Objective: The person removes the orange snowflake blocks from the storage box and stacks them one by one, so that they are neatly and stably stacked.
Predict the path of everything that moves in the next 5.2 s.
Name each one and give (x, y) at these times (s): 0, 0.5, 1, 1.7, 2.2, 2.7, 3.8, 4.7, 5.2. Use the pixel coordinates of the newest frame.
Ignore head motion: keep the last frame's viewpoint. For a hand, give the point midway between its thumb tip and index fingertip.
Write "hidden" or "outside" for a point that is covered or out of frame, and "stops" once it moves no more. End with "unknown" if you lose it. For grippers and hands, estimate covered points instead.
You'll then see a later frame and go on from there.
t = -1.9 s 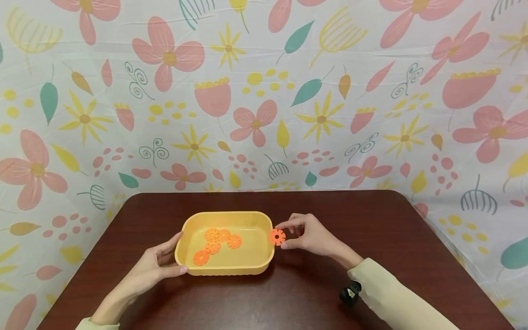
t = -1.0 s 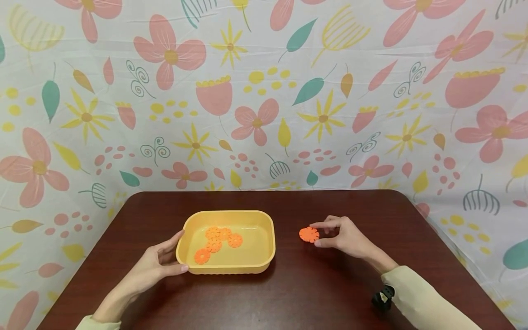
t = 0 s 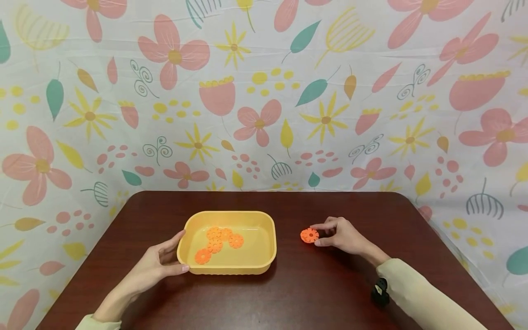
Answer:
right hand: (321, 235) (319, 236) (319, 236) (318, 236) (316, 237) (317, 237) (310, 231) (251, 237) (244, 241)

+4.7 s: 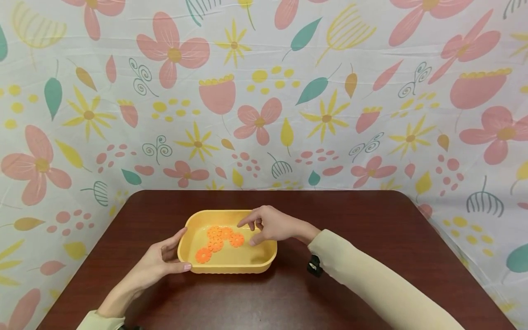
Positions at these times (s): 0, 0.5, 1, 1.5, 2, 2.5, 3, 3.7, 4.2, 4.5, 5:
right hand: (252, 236) (244, 240) (243, 242) (244, 242) (244, 244) (244, 246) (243, 247) (242, 248) (241, 250) (240, 251) (241, 246)

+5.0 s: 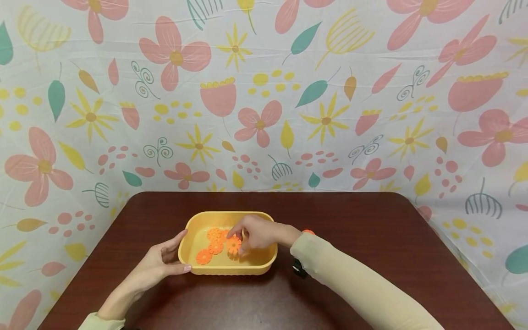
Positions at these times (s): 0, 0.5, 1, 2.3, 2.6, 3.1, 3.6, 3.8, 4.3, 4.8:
orange snowflake block: (234, 245) (246, 237) (268, 227) (314, 233) (311, 234) stops
right hand: (242, 247) (254, 238) (276, 229) (321, 233) (318, 235) stops

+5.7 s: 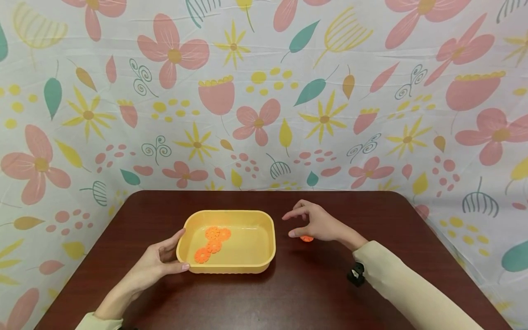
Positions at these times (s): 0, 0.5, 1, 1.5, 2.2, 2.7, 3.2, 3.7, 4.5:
right hand: (294, 227) (262, 230) (238, 237) (228, 244) (221, 248) (224, 252) stops

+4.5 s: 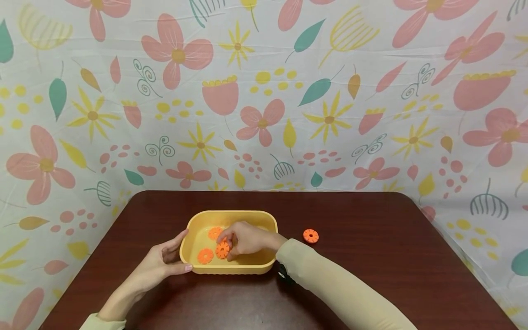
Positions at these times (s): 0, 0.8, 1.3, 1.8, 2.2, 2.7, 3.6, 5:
orange snowflake block: (224, 249) (224, 248) (227, 243) (238, 237) (255, 230) (276, 228) (308, 231) (311, 235)
right hand: (231, 253) (233, 250) (237, 245) (246, 237) (264, 230) (285, 229) (316, 232) (320, 236)

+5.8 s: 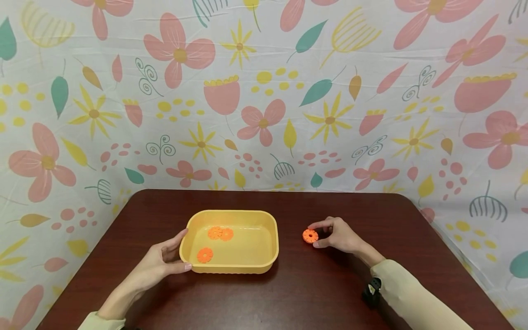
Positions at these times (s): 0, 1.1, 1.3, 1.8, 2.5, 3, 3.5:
right hand: (319, 236) (320, 237) (319, 237) (319, 235) (290, 224) (250, 229) (222, 239)

